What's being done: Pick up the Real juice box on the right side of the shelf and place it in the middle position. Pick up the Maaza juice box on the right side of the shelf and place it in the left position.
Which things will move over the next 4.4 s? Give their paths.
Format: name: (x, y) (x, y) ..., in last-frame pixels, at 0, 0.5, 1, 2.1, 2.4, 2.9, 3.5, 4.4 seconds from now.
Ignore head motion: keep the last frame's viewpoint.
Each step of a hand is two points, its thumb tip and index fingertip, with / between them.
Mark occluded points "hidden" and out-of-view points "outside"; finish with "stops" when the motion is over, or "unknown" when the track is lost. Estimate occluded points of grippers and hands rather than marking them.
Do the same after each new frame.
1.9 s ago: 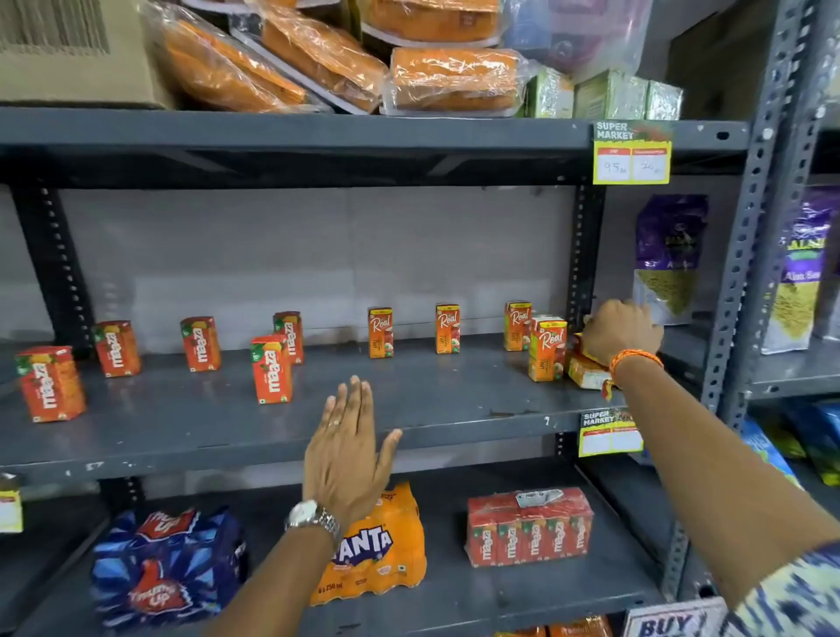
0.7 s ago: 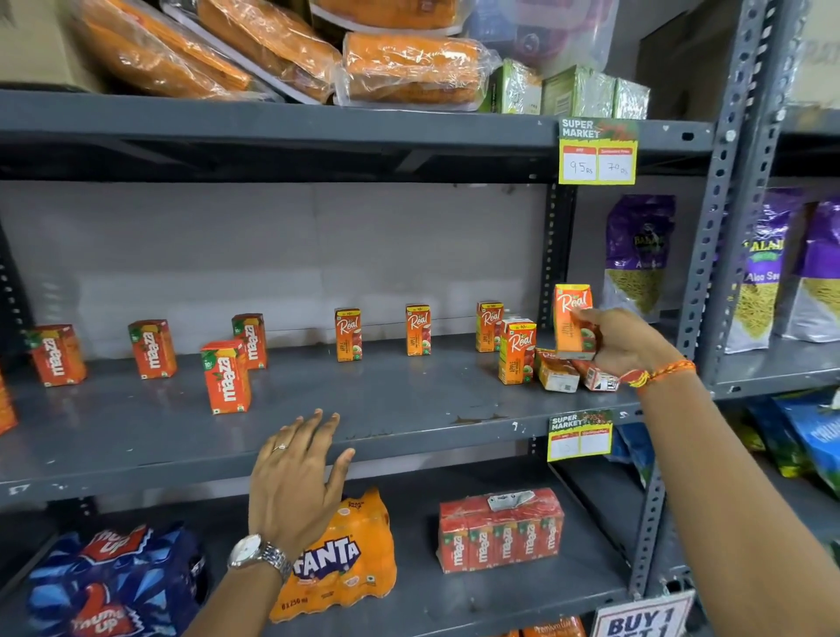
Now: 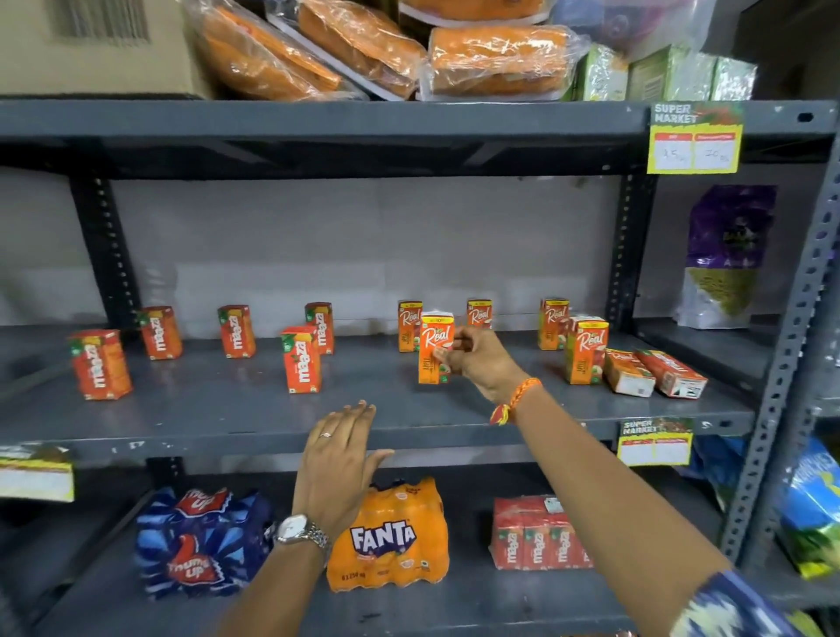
orange Real juice box: (436, 348) (408, 358) stops
red Maaza juice box: (672, 373) (672, 373) (672, 373) (680, 367) (688, 329) (508, 313) (198, 356) (201, 367)
left hand: (388, 447)/(365, 418) (388, 447)/(366, 416) (406, 447)/(378, 407) (436, 445)/(416, 413) (435, 446)/(416, 414) (296, 463)/(284, 423) (148, 478)/(153, 430) (261, 457)/(251, 416)
right hand: (435, 355)/(437, 342) (407, 367)/(412, 347) (522, 323)/(514, 319) (681, 368)/(686, 369) (679, 343)/(677, 347) (499, 323)/(498, 318) (184, 381)/(203, 361) (350, 337)/(339, 328)

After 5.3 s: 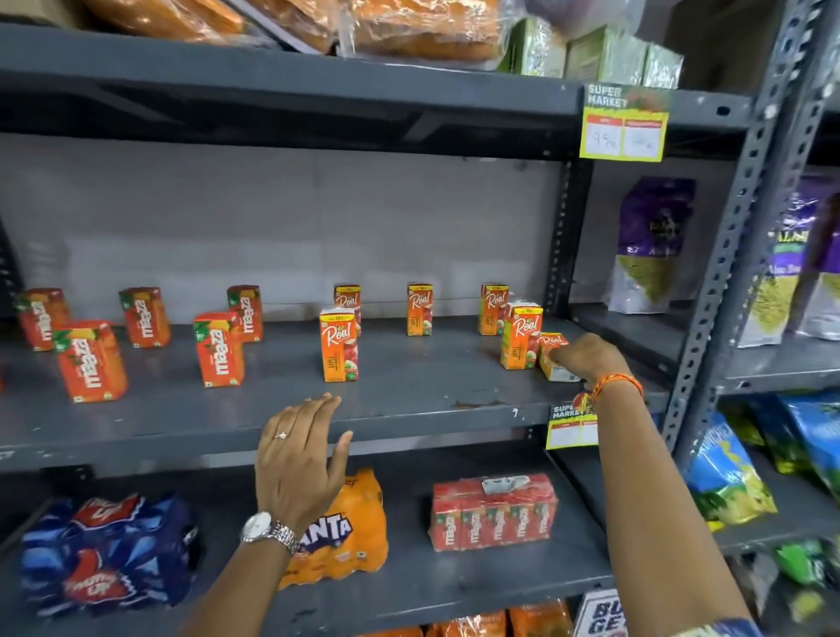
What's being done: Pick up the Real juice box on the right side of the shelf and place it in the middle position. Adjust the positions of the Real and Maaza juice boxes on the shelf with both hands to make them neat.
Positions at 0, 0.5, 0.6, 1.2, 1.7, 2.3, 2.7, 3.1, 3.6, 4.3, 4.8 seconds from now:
orange Real juice box: (556, 357) (567, 359) (575, 359) (584, 294) (443, 333) stops
left hand: (342, 431)/(329, 402) (343, 432)/(330, 404) (343, 433)/(330, 406) (347, 434)/(332, 406) (347, 434)/(332, 407) (361, 424)/(352, 401) (440, 376)/(394, 339) (448, 362)/(429, 354) (451, 368)/(431, 352) (214, 397)/(179, 366) (223, 379)/(214, 372)
right hand: (551, 354)/(567, 365) (556, 358)/(576, 356) (558, 360)/(584, 352) (576, 308)/(571, 308) (432, 356)/(445, 330) (462, 362)/(472, 334) (533, 370)/(539, 335) (523, 362)/(523, 336) (517, 367)/(516, 343) (335, 381)/(364, 339) (338, 378)/(355, 357)

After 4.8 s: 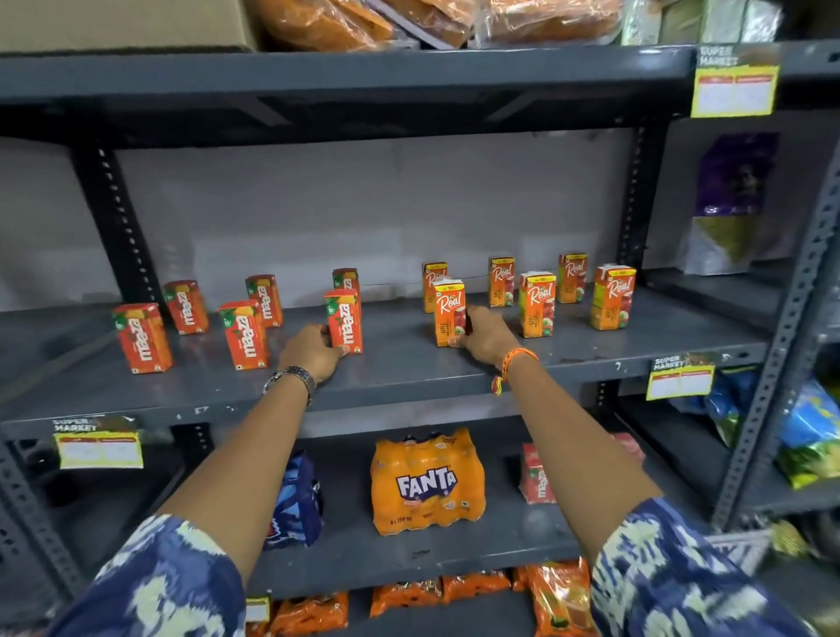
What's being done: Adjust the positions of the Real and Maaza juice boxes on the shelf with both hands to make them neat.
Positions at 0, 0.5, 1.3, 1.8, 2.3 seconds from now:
left hand: (352, 346)/(340, 341) (352, 344)/(337, 337) (205, 406)/(180, 385) (207, 413)/(185, 392) (208, 413)/(186, 391)
right hand: (448, 342)/(457, 324) (453, 339)/(461, 329) (282, 352)/(292, 320) (226, 366)/(254, 337) (226, 365)/(255, 339)

